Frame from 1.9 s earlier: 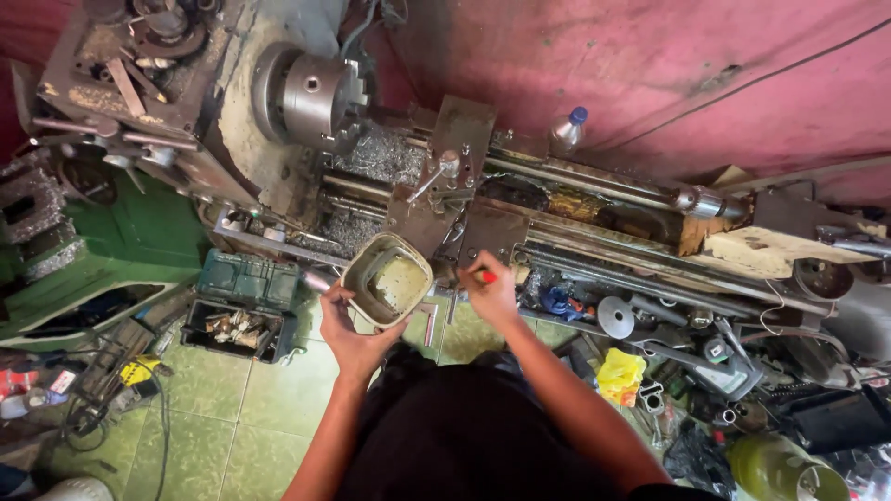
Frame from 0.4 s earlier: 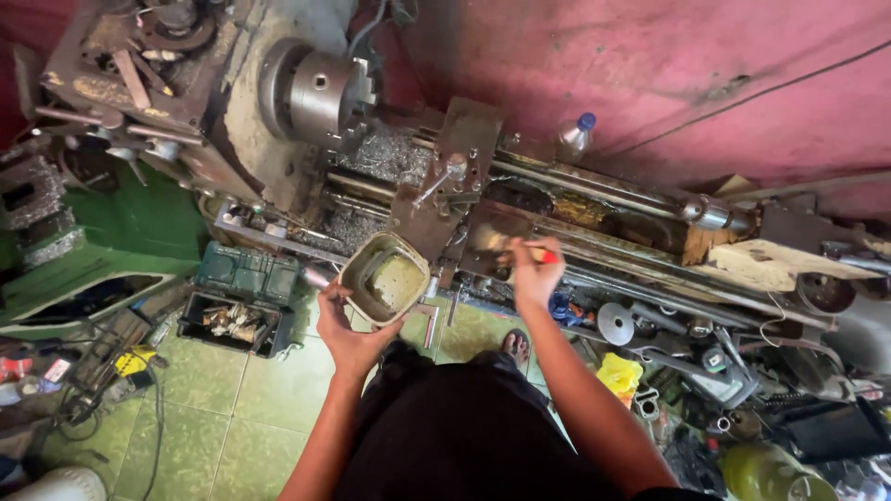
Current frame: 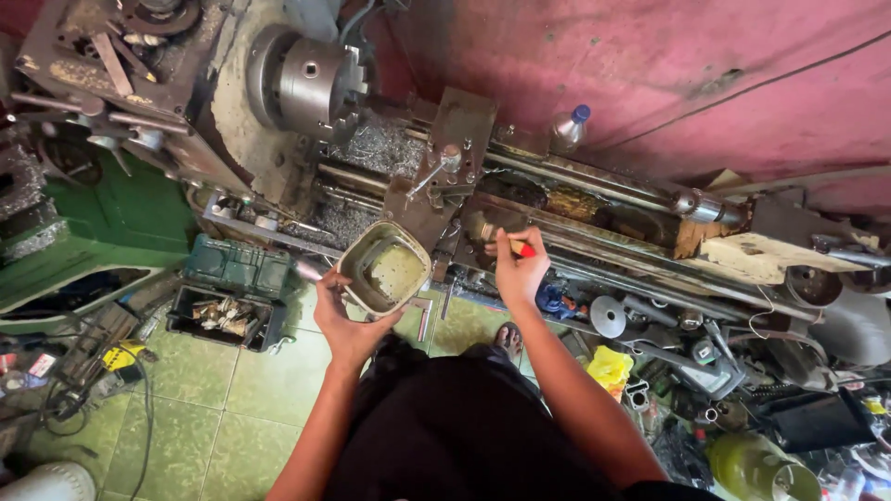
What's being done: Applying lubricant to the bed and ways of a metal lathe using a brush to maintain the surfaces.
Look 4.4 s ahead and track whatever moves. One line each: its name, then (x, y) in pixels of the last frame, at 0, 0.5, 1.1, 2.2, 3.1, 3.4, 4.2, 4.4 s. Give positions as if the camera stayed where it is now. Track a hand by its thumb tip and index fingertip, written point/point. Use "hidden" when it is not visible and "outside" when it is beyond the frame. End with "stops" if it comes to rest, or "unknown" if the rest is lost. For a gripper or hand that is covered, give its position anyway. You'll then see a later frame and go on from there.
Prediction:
square plastic oil container: (384, 269) (389, 272) (401, 274) (407, 281) (394, 284) (403, 279) (470, 287) (472, 295)
red-tipped paintbrush: (501, 238) (505, 230) (504, 220) (504, 213) (507, 193) (505, 199) (508, 286) (512, 290)
left hand: (403, 308)/(345, 286) (407, 311)/(352, 289) (416, 316)/(363, 287) (422, 318)/(368, 290) (410, 320)/(354, 296) (415, 320)/(362, 293) (469, 330)/(443, 288) (471, 334)/(443, 292)
right hand: (501, 231)/(507, 240) (493, 221)/(501, 226) (497, 211)/(505, 215) (492, 205)/(503, 206) (496, 185)/(507, 182) (494, 193)/(507, 194) (500, 287)/(505, 295) (498, 290)/(505, 292)

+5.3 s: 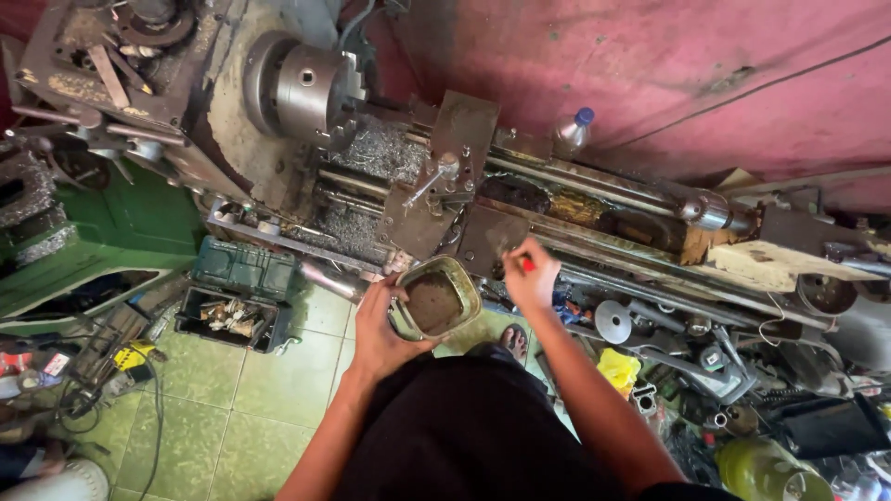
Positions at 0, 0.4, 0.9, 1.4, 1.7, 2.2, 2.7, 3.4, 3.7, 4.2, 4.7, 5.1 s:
square plastic oil container: (434, 298) (426, 283) (420, 286) (410, 290) (415, 287) (417, 286) (417, 287) (423, 290) (424, 290) (417, 293) (424, 293) (418, 297)
red-tipped paintbrush: (517, 257) (536, 232) (503, 240) (498, 244) (521, 255) (516, 257) (492, 277) (517, 233) (529, 216) (507, 211) (502, 221) (546, 214)
left hand: (440, 333)/(402, 302) (432, 322)/(389, 294) (428, 324)/(382, 300) (422, 327)/(374, 302) (424, 327)/(378, 300) (424, 326)/(379, 298) (426, 327)/(380, 297) (430, 330)/(387, 301) (432, 330)/(386, 302) (431, 334)/(381, 305) (435, 334)/(387, 305) (431, 337)/(381, 308)
right hand: (505, 254)/(509, 258) (530, 225)/(533, 228) (490, 239)/(494, 238) (476, 246)/(483, 241) (501, 252)/(506, 250) (506, 254)/(517, 256) (482, 272)/(487, 278) (510, 229)/(517, 229) (529, 207)/(536, 210) (499, 208)/(505, 207) (493, 217)/(498, 215) (548, 209)/(551, 210)

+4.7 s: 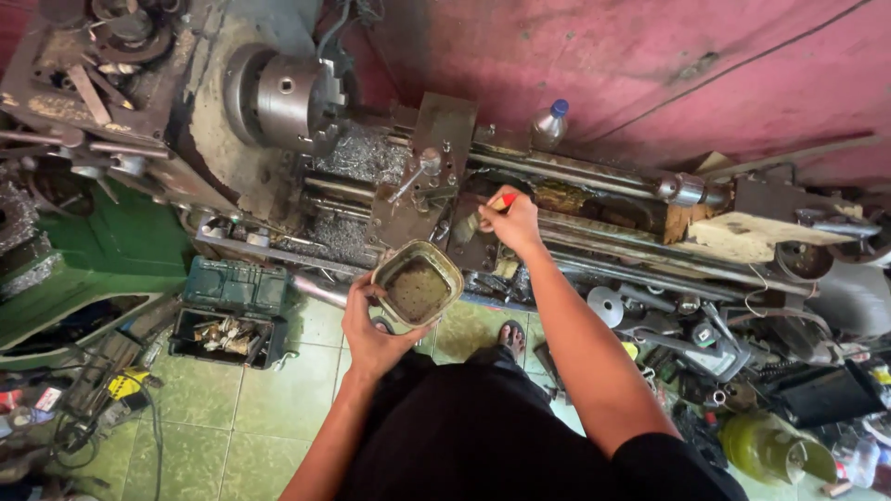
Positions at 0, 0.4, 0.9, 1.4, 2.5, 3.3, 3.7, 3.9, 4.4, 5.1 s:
red-tipped paintbrush: (489, 212) (531, 202) (540, 216) (504, 220) (522, 223) (514, 246) (531, 250) (512, 242) (537, 262) (535, 252)
right hand: (480, 209)/(485, 207) (533, 197)/(536, 197) (536, 215)/(540, 214) (490, 215)/(498, 215) (525, 217)/(526, 220) (502, 232)/(511, 239) (529, 241)/(533, 244) (514, 231)/(521, 241) (538, 253)/(541, 257) (532, 240)/(536, 249)

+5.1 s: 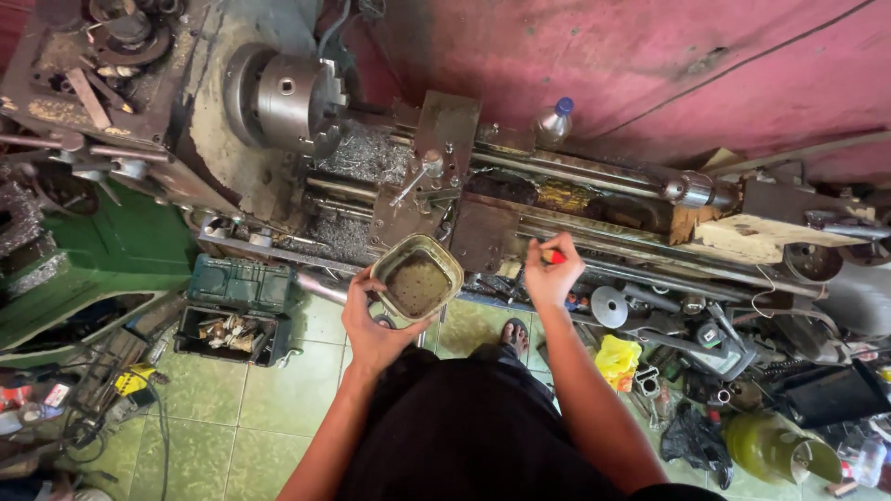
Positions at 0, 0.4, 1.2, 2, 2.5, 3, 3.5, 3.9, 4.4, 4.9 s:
square plastic oil container: (416, 277) (419, 275) (421, 276) (409, 271) (433, 267) (493, 273) (488, 278) (436, 278) (377, 274) (384, 269)
red-tipped paintbrush: (537, 255) (526, 253) (522, 220) (509, 228) (573, 246) (528, 274) (518, 280) (528, 240) (481, 219) (473, 223)
left hand: (432, 316)/(380, 292) (433, 316)/(382, 290) (436, 315)/(385, 292) (424, 309)/(373, 288) (440, 305)/(401, 276) (493, 317)/(470, 272) (484, 319)/(467, 275) (439, 320)/(404, 281) (399, 309)/(340, 291) (409, 302)/(350, 288)
right hand: (534, 242)/(538, 252) (519, 246)/(531, 247) (518, 213)/(528, 220) (506, 222)/(516, 224) (577, 240)/(585, 247) (517, 272)/(525, 276) (504, 276)/(514, 277) (535, 233)/(544, 241) (488, 213)/(495, 220) (477, 216)/(486, 221)

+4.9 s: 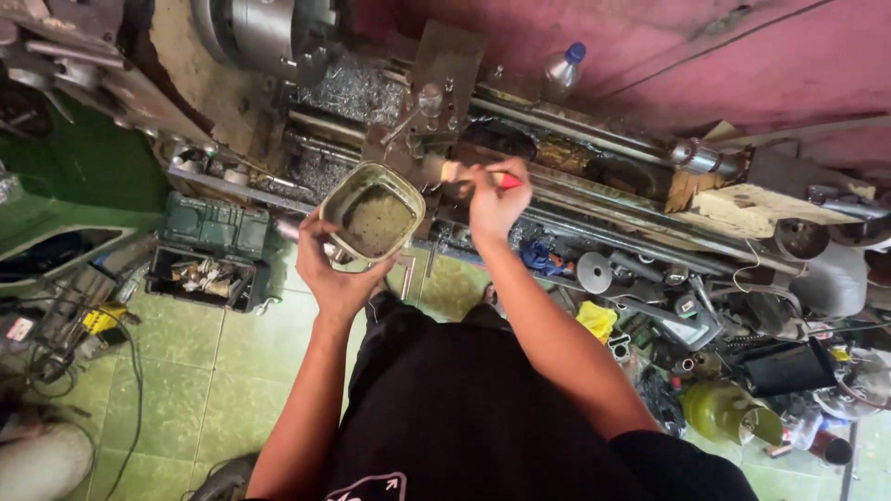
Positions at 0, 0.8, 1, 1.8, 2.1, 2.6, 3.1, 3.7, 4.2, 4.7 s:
square plastic oil container: (372, 213) (354, 202) (348, 205) (343, 200) (345, 201) (361, 199) (357, 202) (359, 200) (351, 204) (358, 199)
red-tipped paintbrush: (469, 173) (484, 170) (474, 185) (465, 192) (516, 181) (487, 181) (491, 192) (487, 188) (504, 162) (480, 159)
left hand: (396, 251)/(334, 231) (386, 242)/(316, 232) (382, 243)/(311, 234) (377, 235)/(308, 227) (377, 236)/(310, 227) (389, 239)/(324, 224) stops
right hand: (474, 165)/(483, 171) (493, 165)/(499, 170) (471, 175)/(479, 185) (463, 181)/(466, 178) (518, 173)/(518, 176) (485, 168)/(490, 172) (489, 173)/(492, 184) (478, 175)/(488, 184) (516, 150)/(520, 161) (490, 144)/(499, 158)

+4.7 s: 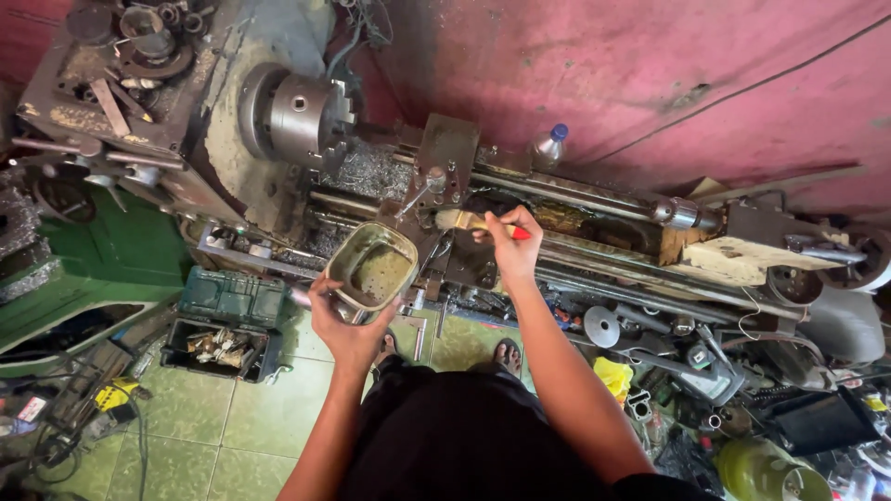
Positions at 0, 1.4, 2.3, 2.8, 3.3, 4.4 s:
red-tipped paintbrush: (480, 225) (482, 234) (515, 191) (503, 186) (478, 231) (444, 243)
right hand: (489, 213)/(497, 224) (488, 223)/(493, 236) (524, 179)/(534, 191) (507, 175)/(521, 187) (484, 227)/(485, 252) (447, 245)/(450, 262)

